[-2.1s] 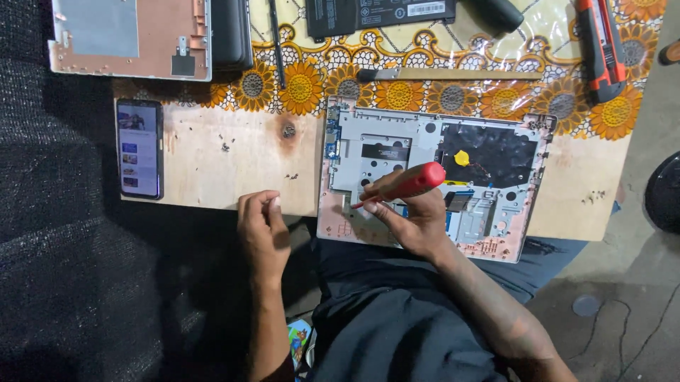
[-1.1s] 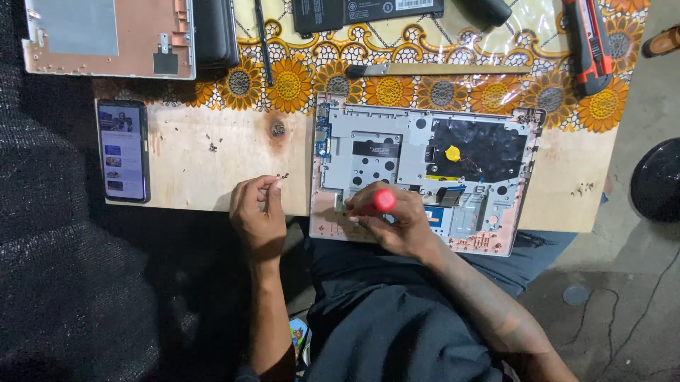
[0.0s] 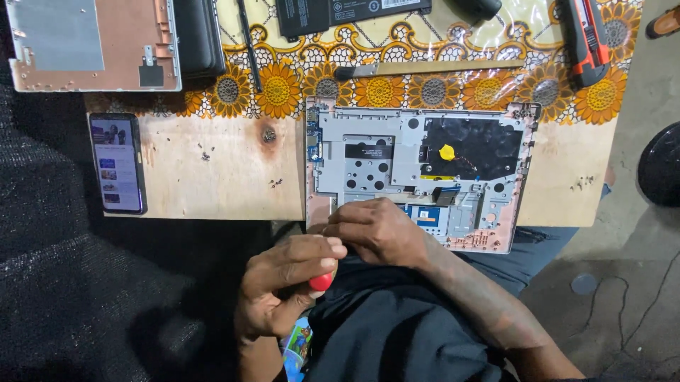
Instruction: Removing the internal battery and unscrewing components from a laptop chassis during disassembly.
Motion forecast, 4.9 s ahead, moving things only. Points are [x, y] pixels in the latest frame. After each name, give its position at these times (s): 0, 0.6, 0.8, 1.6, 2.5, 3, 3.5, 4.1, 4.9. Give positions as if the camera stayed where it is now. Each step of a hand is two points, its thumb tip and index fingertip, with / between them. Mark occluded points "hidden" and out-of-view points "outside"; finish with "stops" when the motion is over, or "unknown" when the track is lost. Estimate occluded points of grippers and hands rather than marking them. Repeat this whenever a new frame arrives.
red-handled screwdriver: [324, 272] [320, 261] [320, 266] [332, 247] [323, 245] [312, 248] [315, 231] [371, 176] [446, 155]
left hand: [324, 281]/[334, 264] [351, 274]/[296, 270] [355, 282]/[313, 254] [347, 240]/[343, 228] [341, 233]/[328, 224] [346, 237]/[324, 224] [340, 232]/[318, 223] [341, 206]/[328, 196] [336, 209]/[335, 203]
right hand: [339, 234]/[324, 232] [333, 240]/[315, 230] [334, 237]/[321, 233] [336, 232]/[329, 236] [335, 238]/[319, 211] [331, 239]/[314, 214] [330, 232]/[311, 212] [346, 209]/[342, 205] [375, 193]/[376, 179]

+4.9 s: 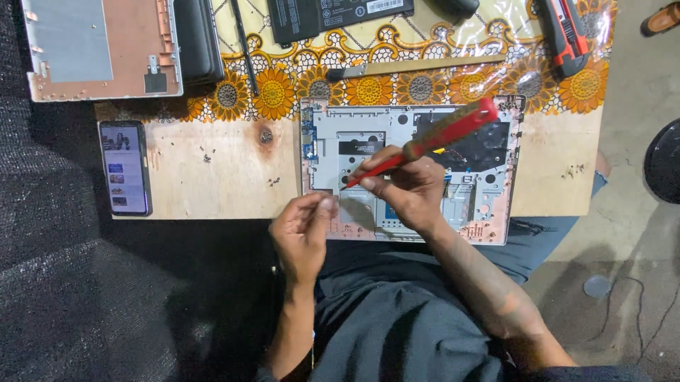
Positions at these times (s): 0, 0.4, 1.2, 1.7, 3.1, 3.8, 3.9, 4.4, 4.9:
red-handled screwdriver: [427, 142] [541, 143] [513, 211] [486, 201] stops
left hand: [328, 201]/[327, 196] [257, 196]/[260, 189] [263, 190]/[263, 181] [266, 189]/[265, 180] [263, 185]/[265, 179] [266, 187]/[271, 177] [267, 187]/[271, 177] [271, 189]/[274, 172] [287, 189]/[280, 170]
right hand: [363, 182]/[362, 168] [438, 176]/[453, 155] [486, 201]/[502, 218] [473, 209]/[497, 221] stops

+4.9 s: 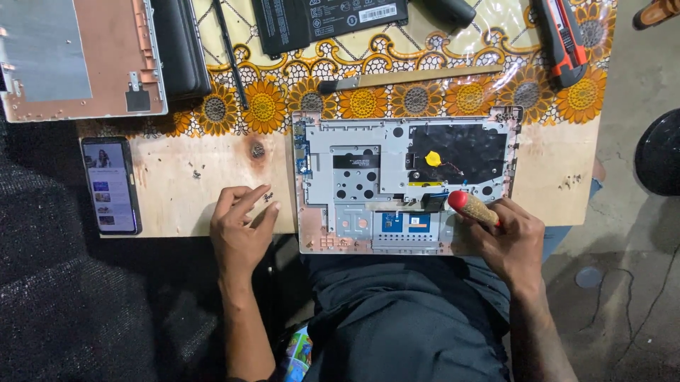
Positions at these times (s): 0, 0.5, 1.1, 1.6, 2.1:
right hand: [471, 218]/[491, 238] [470, 220]/[490, 238] [471, 220]/[487, 235] [473, 219]/[487, 235] [469, 221]/[482, 226]

